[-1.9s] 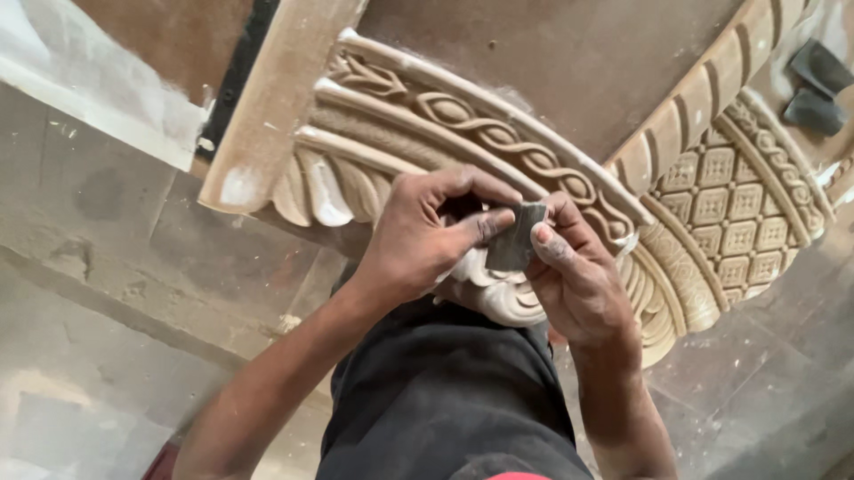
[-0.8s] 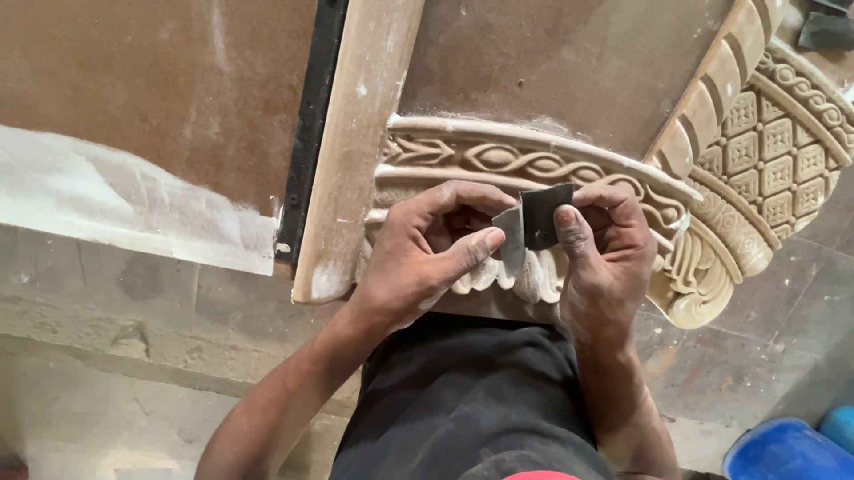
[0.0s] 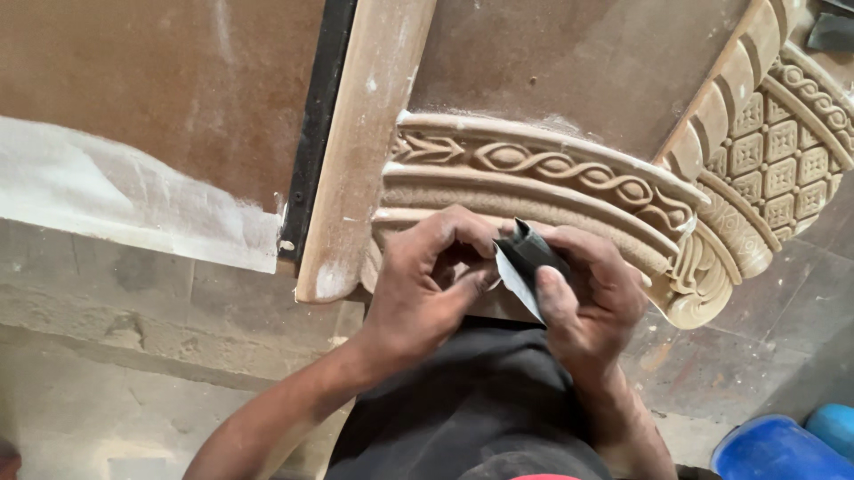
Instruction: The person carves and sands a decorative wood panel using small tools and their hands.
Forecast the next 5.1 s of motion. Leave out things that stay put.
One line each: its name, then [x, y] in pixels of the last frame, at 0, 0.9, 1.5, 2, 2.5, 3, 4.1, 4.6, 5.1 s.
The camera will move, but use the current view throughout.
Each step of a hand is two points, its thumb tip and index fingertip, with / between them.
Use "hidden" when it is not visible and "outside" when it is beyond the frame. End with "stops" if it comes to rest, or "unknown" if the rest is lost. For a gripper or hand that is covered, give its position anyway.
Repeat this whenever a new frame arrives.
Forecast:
small folded piece of dark gray sandpaper: [526, 264] [489, 254] [501, 262] [475, 255] [505, 241] [477, 140] [469, 133] [525, 97] [507, 135]
left hand: [494, 269]/[495, 249] [469, 261]/[474, 232] [466, 257]/[477, 238] [466, 237]/[466, 218] [483, 245]/[489, 218] [401, 94]/[417, 57] [393, 67]/[393, 44] [396, 76]/[394, 44] [411, 93]/[401, 48]
right hand: [544, 260]/[549, 227] [501, 291]/[494, 276] [521, 268]/[528, 246] [491, 275]/[494, 226] [497, 256]/[504, 240] [458, 145]/[455, 122] [457, 120]/[456, 112] [508, 90]/[513, 88] [471, 126]/[475, 114]

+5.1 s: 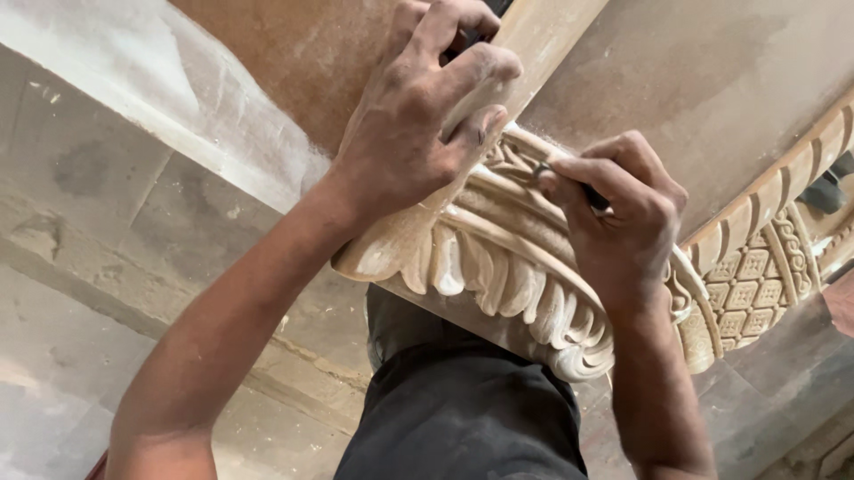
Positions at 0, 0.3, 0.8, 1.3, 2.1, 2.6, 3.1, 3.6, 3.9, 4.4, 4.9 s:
small folded piece of dark gray sandpaper: [567, 183] [567, 180] [519, 167] [598, 166] [597, 203] [584, 206] [579, 202] [591, 196] [593, 196] [607, 228] [603, 227]
left hand: [495, 111]/[509, 68] [485, 109]/[500, 75] [483, 105]/[495, 69] [475, 105]/[496, 70] [539, 124]/[515, 123] [543, 120]/[521, 109] [559, 115]/[523, 115] [527, 118]/[493, 117] [539, 112]/[516, 110] [515, 125]/[506, 115] [546, 152]/[537, 133]
right hand: [535, 162]/[546, 153] [536, 157]/[543, 157] [527, 161]/[539, 160] [585, 150]/[596, 149] [581, 185]/[590, 180] [561, 188]/[570, 179] [576, 196]/[584, 190] [592, 192]/[599, 191] [599, 188]/[601, 187] [600, 214]/[612, 208] [607, 225]/[618, 221]

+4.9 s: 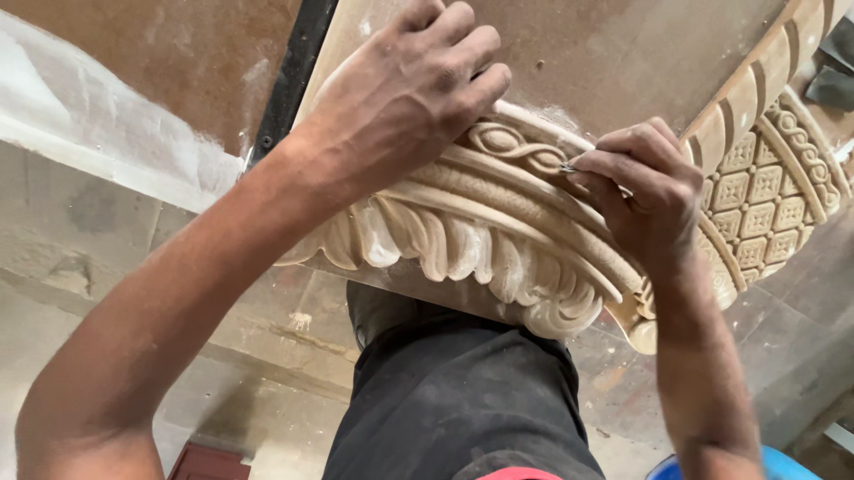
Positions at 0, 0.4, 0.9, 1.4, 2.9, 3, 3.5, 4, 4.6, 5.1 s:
small folded piece of dark gray sandpaper: [570, 167] [568, 172] [542, 161] [554, 152] [591, 145] [603, 152] [597, 185] [606, 177] [618, 167] [609, 159]
left hand: [484, 95]/[472, 77] [480, 87]/[473, 72] [477, 86]/[473, 73] [473, 74]/[474, 62] [485, 56]/[463, 67] [485, 91]/[461, 81] [518, 172]/[561, 104] [529, 159]/[559, 114] [526, 160]/[558, 111] [524, 158]/[546, 115]
right hand: [573, 163]/[584, 157] [561, 162]/[567, 154] [550, 160]/[553, 159] [551, 149]/[558, 142] [582, 137]/[588, 137] [610, 146]/[615, 147] [571, 167]/[579, 161] [562, 149]/[566, 152] [594, 154]/[599, 150] [570, 158]/[577, 153]

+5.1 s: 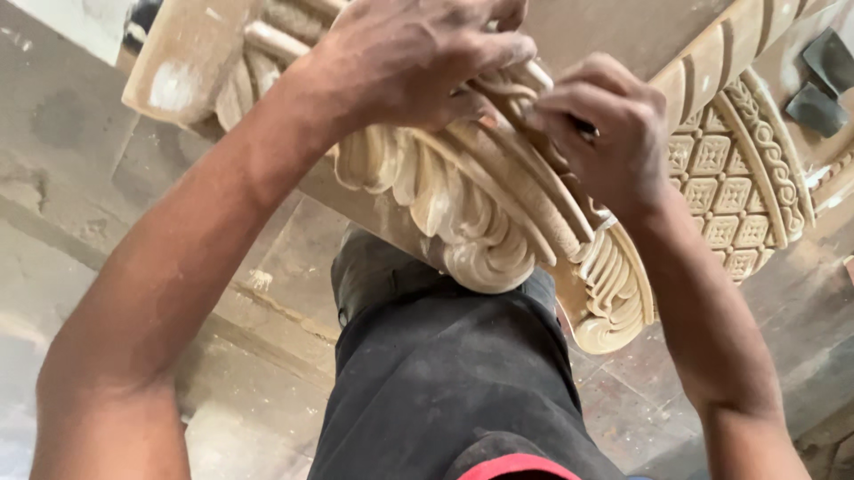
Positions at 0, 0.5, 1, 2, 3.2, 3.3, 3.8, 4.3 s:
small folded piece of dark gray sandpaper: [571, 121] [595, 159] [583, 151] [540, 143] [590, 183] [611, 177] [596, 181] [553, 173]
left hand: [486, 106]/[512, 60] [524, 105]/[516, 86] [525, 86]/[519, 85] [526, 80]/[519, 76] [539, 95]/[520, 87] [537, 89]/[524, 87] [536, 89]/[519, 88] [531, 80]/[524, 86]
right hand: [533, 115]/[540, 110] [565, 146]/[574, 138] [561, 139]/[566, 136] [541, 144]/[538, 139] [577, 153]/[584, 155] [590, 145]/[592, 147] [573, 148]/[579, 152] [561, 167]/[562, 166]

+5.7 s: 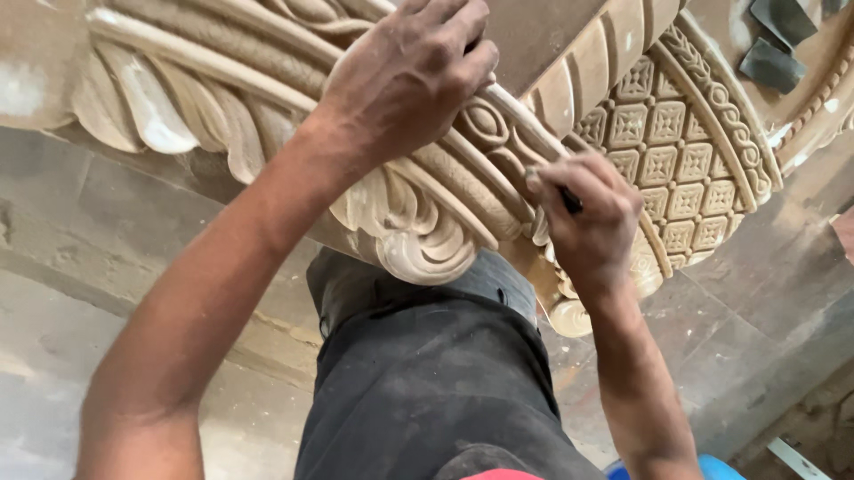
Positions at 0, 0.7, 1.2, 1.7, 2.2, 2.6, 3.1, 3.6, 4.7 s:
small folded piece of dark gray sandpaper: [560, 195] [551, 174] [568, 192] [549, 186] [538, 187] [558, 186] [572, 193] [544, 228] [534, 238]
left hand: [482, 68]/[452, 67] [457, 42]/[449, 57] [470, 45]/[456, 59] [457, 39]/[447, 57] [466, 53]/[437, 66] [467, 51]/[435, 63] [460, 55]/[447, 65] [465, 82]/[463, 83] [490, 133]/[512, 108]
right hand: [525, 169]/[533, 162] [530, 154]/[535, 150] [544, 177]/[549, 174] [543, 172]/[547, 173] [526, 176]/[533, 171] [543, 171]/[548, 170] [547, 169]/[554, 169] [542, 193]/[548, 198] [540, 209]/[545, 215]

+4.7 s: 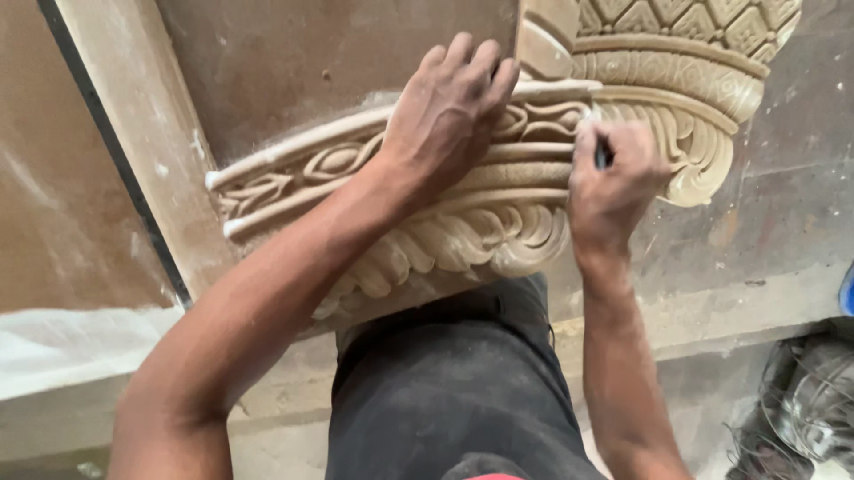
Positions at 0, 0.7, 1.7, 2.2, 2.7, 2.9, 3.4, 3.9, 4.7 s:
small folded piece of dark gray sandpaper: [600, 148] [640, 147] [600, 121] [563, 131] [608, 104] [563, 136] [556, 126] [514, 157] [253, 182]
left hand: [497, 101]/[499, 67] [482, 90]/[483, 78] [483, 96]/[481, 82] [475, 95]/[473, 84] [489, 98]/[470, 89] [478, 100]/[470, 89] [562, 146]/[559, 94] [511, 170]/[496, 156] [260, 189]/[252, 190]
right hand: [587, 121]/[595, 122] [612, 114]/[612, 118] [566, 110]/[575, 102] [558, 133]/[564, 118] [585, 107]/[593, 94] [561, 127]/[562, 121] [575, 119]/[561, 116] [534, 161]/[526, 143] outside

